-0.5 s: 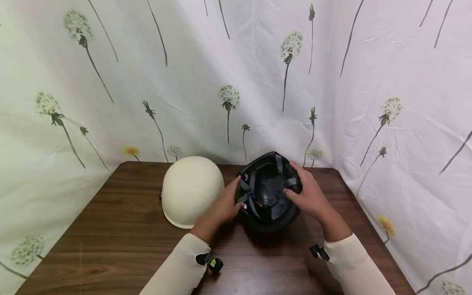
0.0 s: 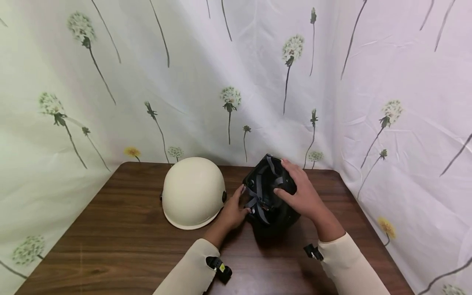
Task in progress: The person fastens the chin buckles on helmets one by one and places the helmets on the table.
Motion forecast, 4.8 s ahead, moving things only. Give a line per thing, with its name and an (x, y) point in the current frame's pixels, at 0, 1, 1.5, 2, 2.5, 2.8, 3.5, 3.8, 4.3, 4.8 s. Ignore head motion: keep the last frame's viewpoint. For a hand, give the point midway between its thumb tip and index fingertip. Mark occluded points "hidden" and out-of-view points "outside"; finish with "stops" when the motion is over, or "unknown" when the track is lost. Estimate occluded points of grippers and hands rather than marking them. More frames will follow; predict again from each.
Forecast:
left hand: (238, 196) (240, 198) (247, 200) (238, 184) (238, 163) (246, 162) (247, 165) (246, 165) (243, 165) (241, 164)
right hand: (269, 175) (260, 172) (254, 173) (252, 174) (251, 175) (250, 175) (249, 177) (253, 180) (271, 180) (277, 182)

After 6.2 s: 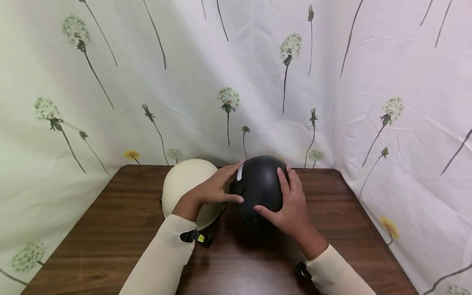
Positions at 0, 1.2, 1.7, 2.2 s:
left hand: (235, 180) (234, 186) (241, 190) (246, 189)
right hand: (258, 188) (250, 196) stops

